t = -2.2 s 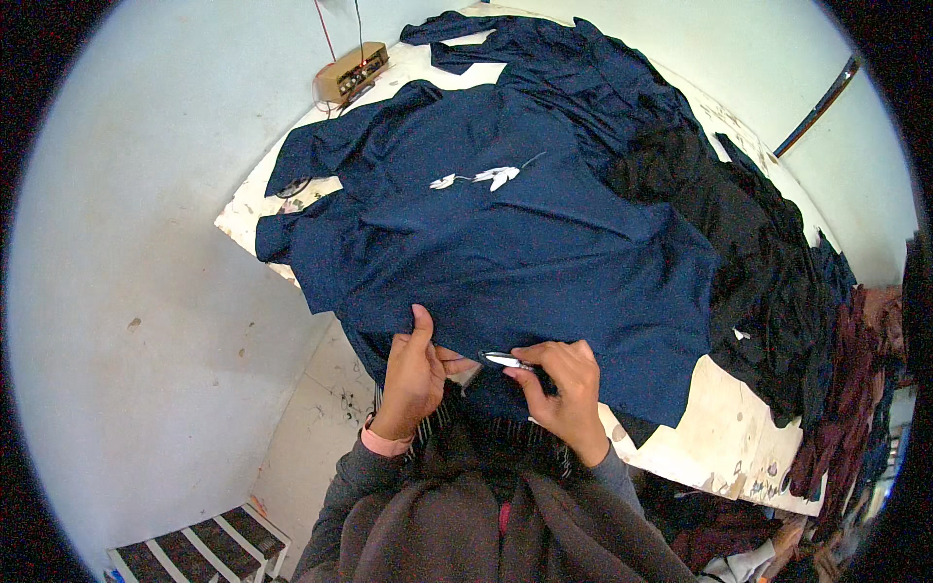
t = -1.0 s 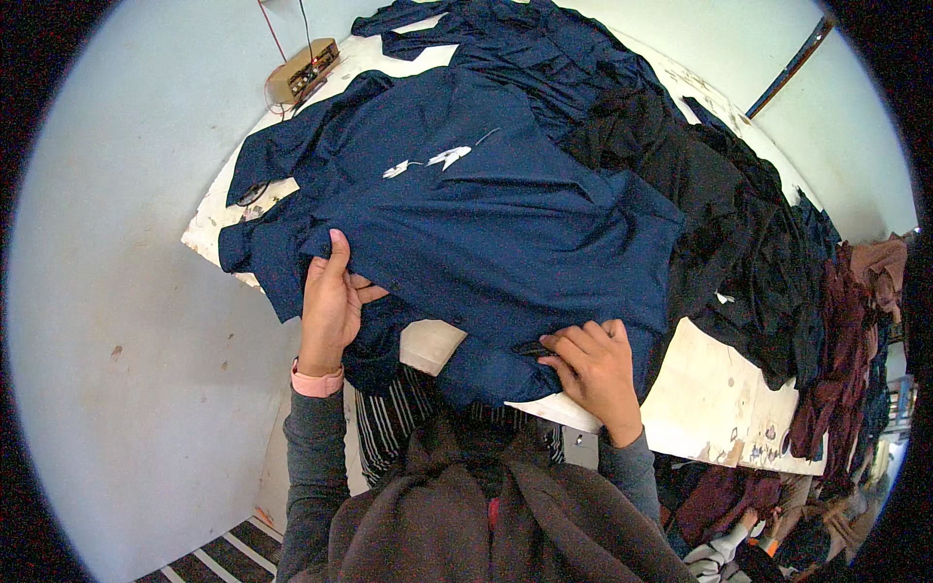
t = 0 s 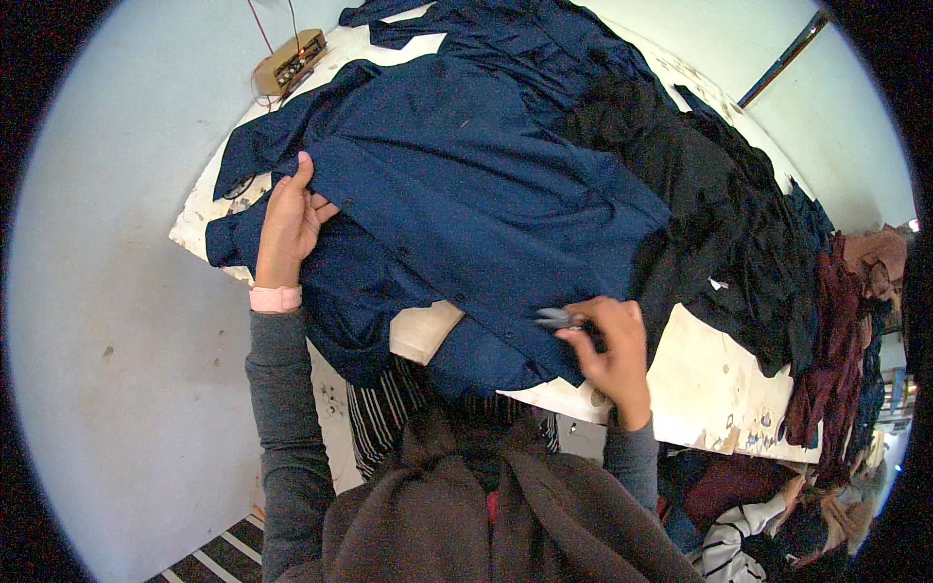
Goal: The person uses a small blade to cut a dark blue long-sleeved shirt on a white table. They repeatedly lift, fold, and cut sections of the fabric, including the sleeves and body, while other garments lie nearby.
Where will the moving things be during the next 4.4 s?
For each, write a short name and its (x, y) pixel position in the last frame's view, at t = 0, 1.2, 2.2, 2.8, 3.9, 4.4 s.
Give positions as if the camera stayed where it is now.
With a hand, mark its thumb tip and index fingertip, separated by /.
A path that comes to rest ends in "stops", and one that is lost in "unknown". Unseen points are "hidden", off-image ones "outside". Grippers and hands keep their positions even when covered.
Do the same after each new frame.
dark blue long-sleeved shirt: (452, 219) (458, 210) (443, 207) (444, 205) (439, 202) (485, 262)
small thread snips: (566, 321) (619, 327) (576, 329) (569, 313) (597, 359) (600, 331)
left hand: (304, 152)/(327, 166) (545, 347)/(544, 320) (512, 319)/(518, 310) (505, 295)/(511, 285) (544, 347)/(546, 313) (247, 348)/(263, 301)
right hand: (562, 337)/(572, 317) (599, 324)/(610, 312) (566, 339)/(589, 325) (569, 329)/(588, 304) (605, 359)/(610, 333) (860, 383)/(863, 377)

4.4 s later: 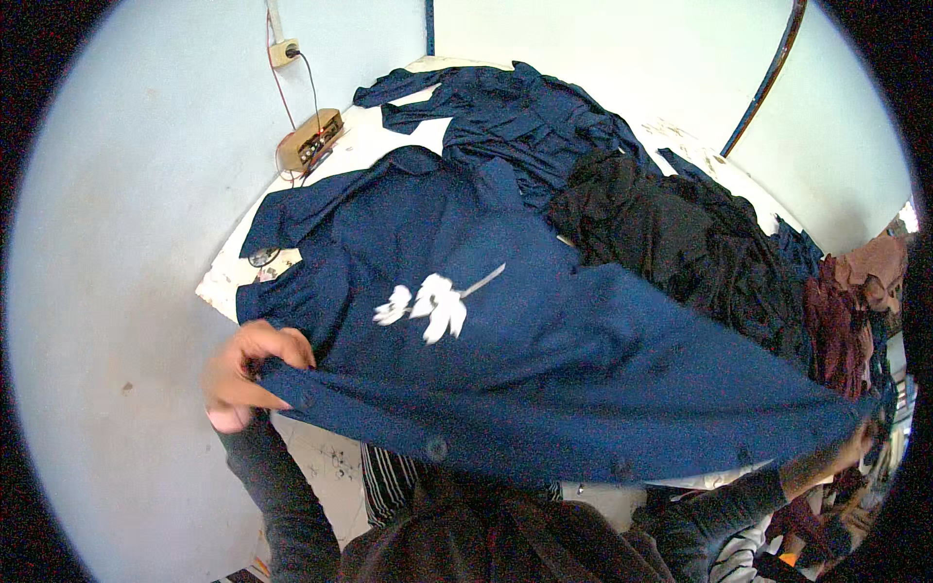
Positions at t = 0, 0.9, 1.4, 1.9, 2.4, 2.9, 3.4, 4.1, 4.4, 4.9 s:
dark blue long-sleeved shirt: (488, 335) (485, 305) (481, 295) (487, 291) (484, 279) (479, 292) (457, 295) (498, 301) (498, 299) (494, 291)
small thread snips: (589, 388) (590, 349) (485, 342) (535, 337) (483, 321) (510, 336) (589, 333) (509, 348) (481, 353) (441, 359)
left hand: (286, 400)/(301, 362) (465, 354)/(446, 349) (456, 337)/(445, 330) (471, 326)/(466, 315) (464, 298)/(456, 282) (312, 444)/(296, 406) (399, 340)/(366, 278) (378, 313)/(379, 308) (376, 338)/(360, 310) (401, 402)/(384, 386)
right hand: (852, 392)/(855, 386) (594, 365)/(598, 339) (483, 352)/(502, 340) (523, 339)/(541, 337) (477, 326)/(495, 324) (499, 347)/(499, 322) (578, 331)/(559, 305) (645, 153)/(652, 139) (605, 206)/(596, 205) (433, 365)/(432, 354)

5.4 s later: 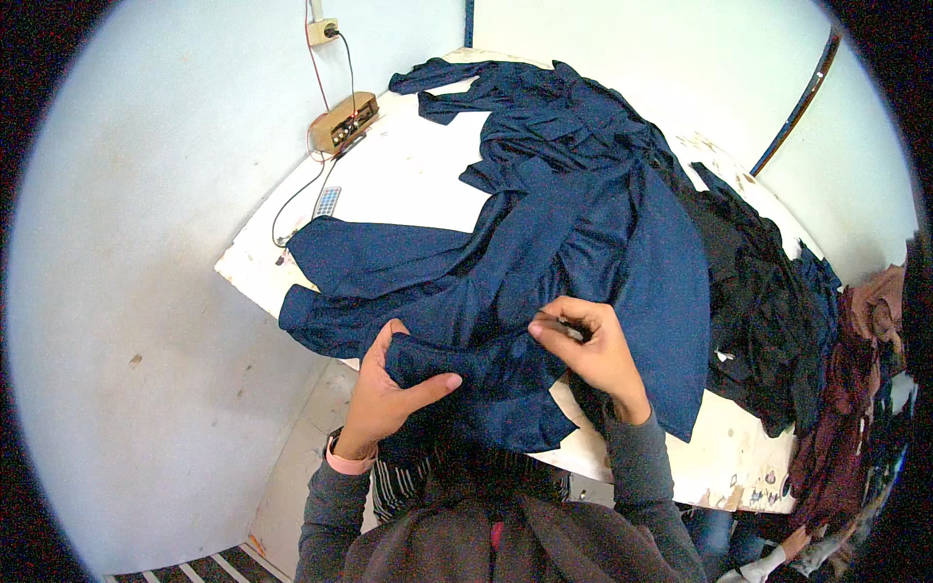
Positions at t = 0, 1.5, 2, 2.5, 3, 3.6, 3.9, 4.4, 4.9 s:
dark blue long-sleeved shirt: (532, 291) (532, 301) (528, 307) (527, 310) (529, 313) (529, 314) (533, 309) (533, 307) (540, 300)
small thread snips: (569, 329) (547, 448) (552, 421) (543, 406) (540, 409) (535, 447) (537, 461) (568, 456) (473, 357)
left hand: (453, 380)/(422, 342) (438, 395)/(414, 371) (433, 414)/(410, 431) (427, 369)/(411, 370) (444, 381)/(440, 381) (451, 462)/(462, 455) (465, 450)/(454, 423) (447, 413)/(452, 398) (484, 453)/(502, 433)
right hand: (526, 340)/(530, 327) (499, 439)/(511, 409) (516, 402)/(521, 382) (513, 382)/(510, 370) (510, 415)/(506, 382) (540, 413)/(545, 421) (541, 447)/(550, 443) (533, 453)/(549, 435) (476, 357)/(466, 335)

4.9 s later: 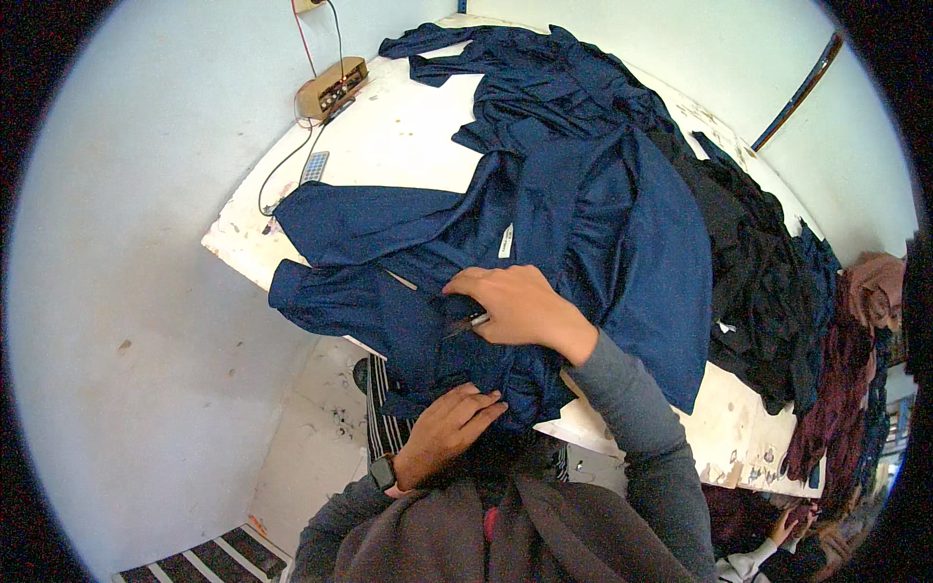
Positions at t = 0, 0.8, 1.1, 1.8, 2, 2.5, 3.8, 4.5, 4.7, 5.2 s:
dark blue long-sleeved shirt: (539, 262) (518, 288) (523, 280) (544, 276) (518, 276) (539, 264) (536, 263) (523, 267) (525, 257) (530, 258)
small thread snips: (469, 322) (640, 133) (689, 176) (775, 171) (732, 193) (456, 326) (508, 310) (469, 323) (491, 310) (466, 317)
left hand: (482, 423)/(500, 402) (359, 371)/(356, 357) (279, 316)/(274, 300) (261, 310)/(265, 317) (292, 299)/(296, 311) (448, 337)/(452, 329) (467, 348)/(449, 280) (402, 339)/(410, 329) (419, 317)/(435, 320) (429, 316)/(443, 320)
right hand: (473, 322)/(462, 299) (599, 139)/(601, 125) (658, 165)/(659, 160) (758, 168)/(757, 168) (744, 196)/(749, 193) (436, 333)/(442, 301) (464, 306)/(495, 307) (438, 331)/(449, 328) (466, 329)/(475, 299) (471, 332)/(481, 310)

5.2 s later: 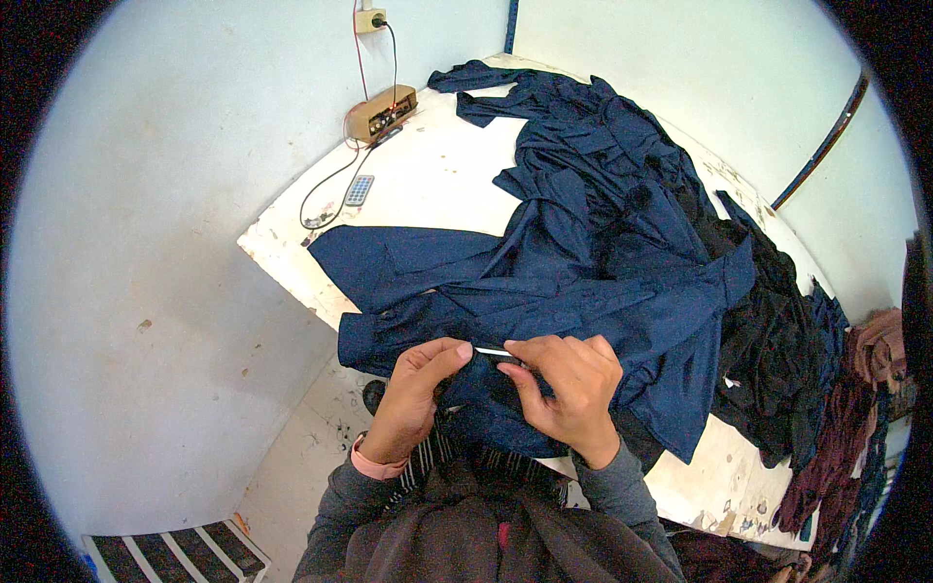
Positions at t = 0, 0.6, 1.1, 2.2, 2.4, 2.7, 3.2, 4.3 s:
dark blue long-sleeved shirt: (561, 306) (563, 316) (541, 286) (501, 290) (520, 293) (523, 294) (539, 291) (507, 302)
small thread snips: (500, 354) (607, 107) (575, 318) (566, 159) (607, 269) (582, 348) (500, 442) (593, 394)
left hand: (463, 349)/(475, 354) (488, 408)/(441, 408) (363, 218)/(401, 223) (361, 288)/(386, 289) (359, 301)/(395, 300) (390, 310)/(424, 305) (306, 295)/(341, 275) (392, 297)/(382, 273)
right hand: (503, 368)/(515, 349) (570, 109)/(583, 112) (527, 337)/(579, 310) (555, 169)/(548, 152) (569, 273)/(575, 265) (557, 352)/(558, 332) (503, 417)/(488, 402) (567, 391)/(586, 357)

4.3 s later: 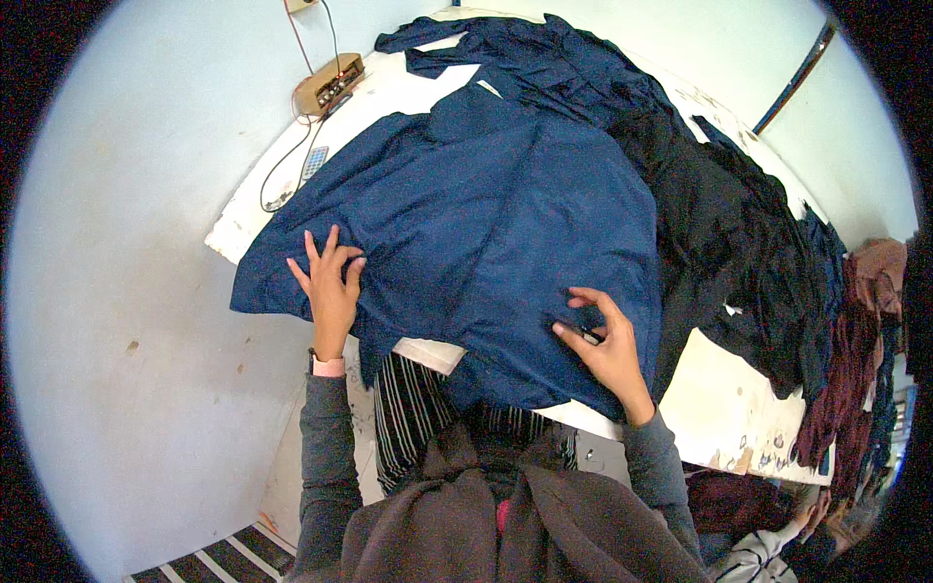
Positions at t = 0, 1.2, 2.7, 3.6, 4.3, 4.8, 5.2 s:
dark blue long-sleeved shirt: (481, 248) (556, 304) (514, 184) (495, 180) (478, 189) (481, 187) (486, 183)
small thread snips: (586, 334) hidden (464, 357) (524, 306) (593, 209) (557, 326) (557, 349)
left hand: (365, 263)/(351, 240) (503, 424)/(513, 410) (425, 282)/(425, 251) (250, 317)/(246, 306) (428, 321)/(391, 271) (451, 292)/(444, 271) (465, 361)/(473, 355)
right hand: (558, 334)/(573, 296) (646, 375)/(657, 343) (452, 367)/(434, 347) (525, 310)/(520, 289) (582, 219)/(592, 192) (548, 335)/(547, 314) (534, 356)/(551, 331)

